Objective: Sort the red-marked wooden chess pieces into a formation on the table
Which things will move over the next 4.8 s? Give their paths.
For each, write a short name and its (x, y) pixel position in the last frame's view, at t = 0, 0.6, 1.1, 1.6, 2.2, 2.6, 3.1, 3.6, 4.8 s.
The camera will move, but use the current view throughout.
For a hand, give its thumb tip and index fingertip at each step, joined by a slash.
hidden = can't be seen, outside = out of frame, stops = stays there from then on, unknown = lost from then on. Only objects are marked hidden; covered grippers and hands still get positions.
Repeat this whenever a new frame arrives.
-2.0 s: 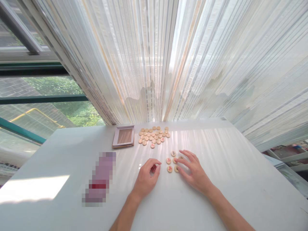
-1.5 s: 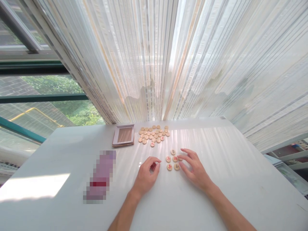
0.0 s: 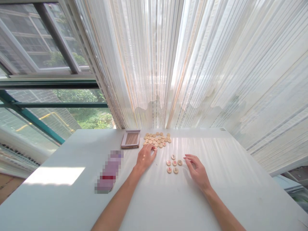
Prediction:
red-marked round wooden chess piece: (154, 149) (157, 156) (161, 177) (163, 182) stops
left hand: (155, 150)/(156, 149) (157, 159)/(158, 154) (164, 181)/(161, 176) (163, 187)/(165, 180) (163, 188)/(164, 180) (163, 185)/(166, 179) stops
right hand: (187, 160)/(185, 159) (188, 161)/(184, 159) (165, 179)/(163, 177) (166, 180)/(164, 181) (167, 182)/(164, 179) (166, 184)/(164, 178) stops

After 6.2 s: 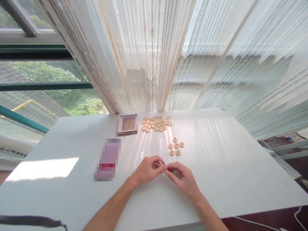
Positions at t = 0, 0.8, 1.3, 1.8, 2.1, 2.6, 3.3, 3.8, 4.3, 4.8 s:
right hand: (168, 172)/(166, 169) (170, 169)/(167, 163) (170, 168)/(168, 164) (169, 167)/(169, 167) (170, 166)/(170, 168) (173, 166)/(169, 164) (170, 169)/(167, 165) (169, 170)/(166, 166) (170, 168)/(168, 163) (171, 167)/(168, 163)

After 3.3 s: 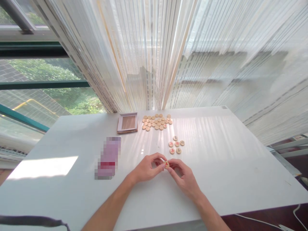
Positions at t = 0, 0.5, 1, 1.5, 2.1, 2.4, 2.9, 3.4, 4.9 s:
red-marked round wooden chess piece: (167, 164) (166, 166) (167, 163) (167, 163) (167, 165) (168, 167) (168, 164) (167, 164) (174, 158)
left hand: (167, 165)/(168, 163) (166, 162)/(166, 163) (166, 167)/(167, 160) (166, 167)/(168, 162) (166, 170)/(169, 165) (166, 170)/(169, 165) (166, 168)/(168, 162) (166, 166)/(168, 162) (159, 159)/(163, 158)
right hand: (169, 168)/(167, 163) (168, 168)/(166, 165) (170, 166)/(168, 161) (171, 166)/(168, 162) (169, 165)/(169, 166) (171, 164)/(169, 166) (171, 165)/(168, 162) (170, 167)/(167, 163) (175, 160)/(174, 159)

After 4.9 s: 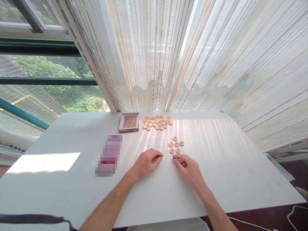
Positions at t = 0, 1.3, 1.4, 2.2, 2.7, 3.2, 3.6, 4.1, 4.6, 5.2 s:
black-marked round wooden chess piece: (169, 117) (169, 117) (169, 117) (170, 116) (176, 119) (175, 130) (171, 148) (166, 170) (169, 175) (170, 174)
left hand: (160, 158)/(163, 157) (160, 158)/(163, 157) (160, 158)/(163, 157) (160, 158)/(163, 157) (160, 157)/(163, 156) (159, 157)/(162, 155) (160, 153)/(162, 152) (164, 157)/(165, 157) (166, 174)/(169, 169) (167, 178)/(169, 172)
right hand: (175, 159)/(174, 159) (176, 161)/(175, 159) (177, 161)/(175, 160) (174, 121)/(167, 117) (177, 121)/(173, 120) (178, 129)/(173, 127) (173, 148)/(170, 145) (167, 168)/(168, 168) (171, 174)/(169, 170) (171, 175)/(169, 174)

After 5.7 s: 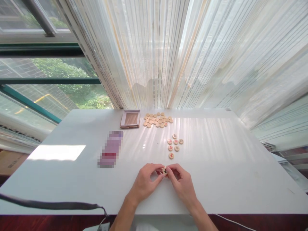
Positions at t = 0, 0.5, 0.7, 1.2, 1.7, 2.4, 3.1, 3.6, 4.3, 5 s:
right hand: (168, 168)/(165, 170) (168, 171)/(166, 167) (167, 173)/(165, 167) (166, 174)/(163, 168) (166, 176)/(162, 171) (168, 173)/(165, 168) stops

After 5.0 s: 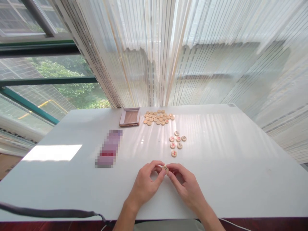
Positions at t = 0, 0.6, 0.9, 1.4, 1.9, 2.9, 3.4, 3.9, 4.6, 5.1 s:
black-marked round wooden chess piece: (166, 169) (165, 170) (166, 169) (167, 170) (168, 172) (167, 169) (169, 161) (162, 122) (163, 134) (166, 153)
left hand: (164, 171)/(165, 166) (162, 167)/(165, 167) (162, 169)/(165, 164) (165, 174)/(166, 166) (164, 175)/(169, 167) (165, 174)/(166, 166) (171, 162)/(172, 162) (167, 124)/(166, 122) (166, 138)/(163, 134) (166, 157)/(167, 152)
right hand: (170, 172)/(166, 169) (170, 172)/(166, 169) (170, 171)/(167, 167) (171, 171)/(168, 167) (168, 172)/(168, 171) (170, 172)/(166, 166) (173, 166)/(170, 160) (195, 130)/(192, 129) (190, 125)/(187, 125) (190, 125)/(187, 126)

